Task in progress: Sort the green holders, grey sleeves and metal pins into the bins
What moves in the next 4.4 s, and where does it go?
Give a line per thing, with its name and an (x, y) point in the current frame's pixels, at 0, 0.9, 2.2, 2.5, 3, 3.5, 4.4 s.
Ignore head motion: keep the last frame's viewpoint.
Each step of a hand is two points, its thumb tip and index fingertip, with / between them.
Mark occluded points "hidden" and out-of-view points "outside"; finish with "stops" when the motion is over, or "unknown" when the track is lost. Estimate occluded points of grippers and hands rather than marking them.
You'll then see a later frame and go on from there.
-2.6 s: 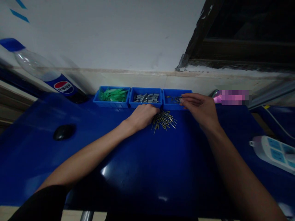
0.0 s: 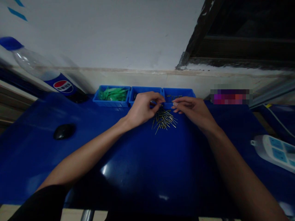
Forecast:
thin metal pin: hidden hidden (169, 107) (178, 100) hidden hidden hidden
left hand: (158, 105)/(164, 103) (152, 115)/(159, 115) (163, 113)/(166, 105) (156, 115)/(162, 114) (152, 114)/(161, 113) (157, 106)/(165, 105) (154, 112)/(160, 112)
right hand: (172, 105)/(172, 103) (178, 100)/(178, 96) (173, 106)/(173, 104) (180, 98)/(181, 96) (178, 99)/(178, 98) (176, 101)/(176, 100) (178, 100)/(180, 96)

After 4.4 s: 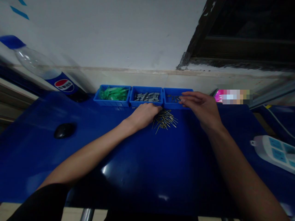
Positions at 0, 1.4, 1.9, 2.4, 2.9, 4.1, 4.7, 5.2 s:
left hand: (155, 111)/(161, 112) (163, 111)/(166, 109) (154, 112)/(160, 114) (158, 110)/(169, 107) (166, 109)/(167, 107) (154, 113)/(159, 115) (154, 112)/(162, 111) (154, 113)/(158, 112)
right hand: (179, 100)/(181, 96) (176, 103)/(177, 101) (177, 100)/(178, 96) (175, 102)/(175, 100) (171, 106)/(170, 105) (177, 100)/(177, 98) (176, 101)/(176, 99) (174, 103)/(174, 100)

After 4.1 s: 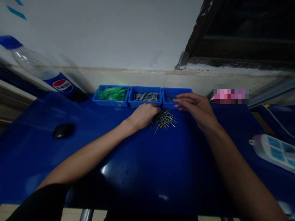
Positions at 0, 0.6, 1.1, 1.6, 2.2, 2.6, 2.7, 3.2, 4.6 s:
thin metal pin: hidden hidden hidden (166, 109) (168, 107) (177, 100) hidden hidden hidden
left hand: (153, 113)/(158, 115) (153, 112)/(161, 111) (153, 113)/(157, 112) (160, 110)/(164, 110) (162, 107)/(165, 106) (154, 114)/(162, 115) (153, 114)/(160, 116) (155, 109)/(160, 111) (153, 115)/(160, 116)
right hand: (176, 100)/(176, 98) (175, 101)/(174, 99) (173, 102)/(173, 100) (170, 104)/(170, 103) (170, 107)/(171, 105) (178, 98)/(179, 95) (177, 98)/(178, 95) (177, 98)/(177, 97) (177, 100)/(177, 98)

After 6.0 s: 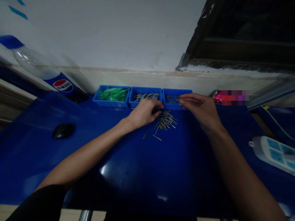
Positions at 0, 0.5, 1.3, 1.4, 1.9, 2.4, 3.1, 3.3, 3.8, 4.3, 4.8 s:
thin metal pin: hidden hidden (168, 108) (168, 108) (177, 101) hidden hidden hidden hidden hidden hidden
thin metal pin: (146, 134) (146, 134) (146, 134) (146, 134) hidden hidden (166, 108) (167, 107) hidden hidden hidden
thin metal pin: (157, 138) (157, 138) (157, 138) (157, 138) (157, 138) (157, 138) (157, 138) (157, 138) (159, 138) (163, 124) (166, 108)
left hand: (159, 112)/(164, 109) (155, 115)/(163, 114) (165, 110)/(169, 105) (165, 110)/(169, 105) (149, 126)/(156, 124) (149, 122)/(160, 121) (164, 108)/(164, 105) (165, 108)/(164, 105) (158, 138)/(161, 137) (157, 128)/(160, 130) (160, 110)/(164, 108)
right hand: (178, 101)/(180, 98) (177, 102)/(177, 101) (170, 109)/(170, 107) (170, 110)/(170, 107) (178, 102)/(178, 99) (176, 103)/(176, 102) (171, 110)/(171, 106) (171, 109)/(170, 105) (177, 100)/(178, 94) (177, 101)/(177, 98) (170, 110)/(170, 108)

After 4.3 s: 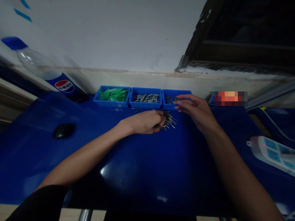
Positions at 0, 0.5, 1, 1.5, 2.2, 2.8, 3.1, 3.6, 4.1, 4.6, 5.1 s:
thin metal pin: (162, 124) (166, 108) (170, 105) hidden hidden hidden hidden hidden hidden hidden hidden
left hand: (157, 127)/(160, 129) (160, 110)/(164, 109) (166, 108)/(166, 106) (153, 115)/(154, 116) (154, 117)/(159, 114) (161, 114)/(158, 110) (162, 115)/(158, 112) (149, 117)/(152, 115) (146, 117)/(149, 115) (142, 118)/(150, 115) (152, 113)/(157, 111)
right hand: (176, 102)/(176, 98) (170, 110)/(169, 108) (173, 107)/(173, 105) (177, 104)/(175, 101) (172, 109)/(169, 113) (168, 114)/(165, 112) (164, 116)/(164, 113) (174, 109)/(175, 102) (174, 109)/(173, 105) stops

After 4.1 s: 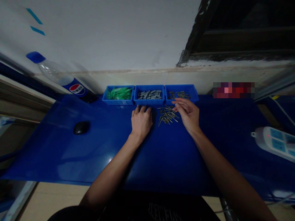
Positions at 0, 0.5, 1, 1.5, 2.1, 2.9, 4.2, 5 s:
thin metal pin: hidden hidden (159, 109) (164, 109) (167, 110) (167, 109) hidden hidden
left hand: (150, 113)/(153, 111) (146, 114)/(153, 110) (156, 109)/(160, 107) (161, 110)/(161, 108) (159, 118)/(162, 114) (158, 112)/(163, 109) (149, 114)/(157, 108) (164, 112)/(160, 111)
right hand: (175, 104)/(175, 100) (176, 105)/(175, 101) (175, 105)/(174, 102) (167, 112)/(166, 107) (168, 111)/(168, 109) (168, 110)/(168, 109) (174, 106)/(176, 97) (165, 113)/(165, 111)

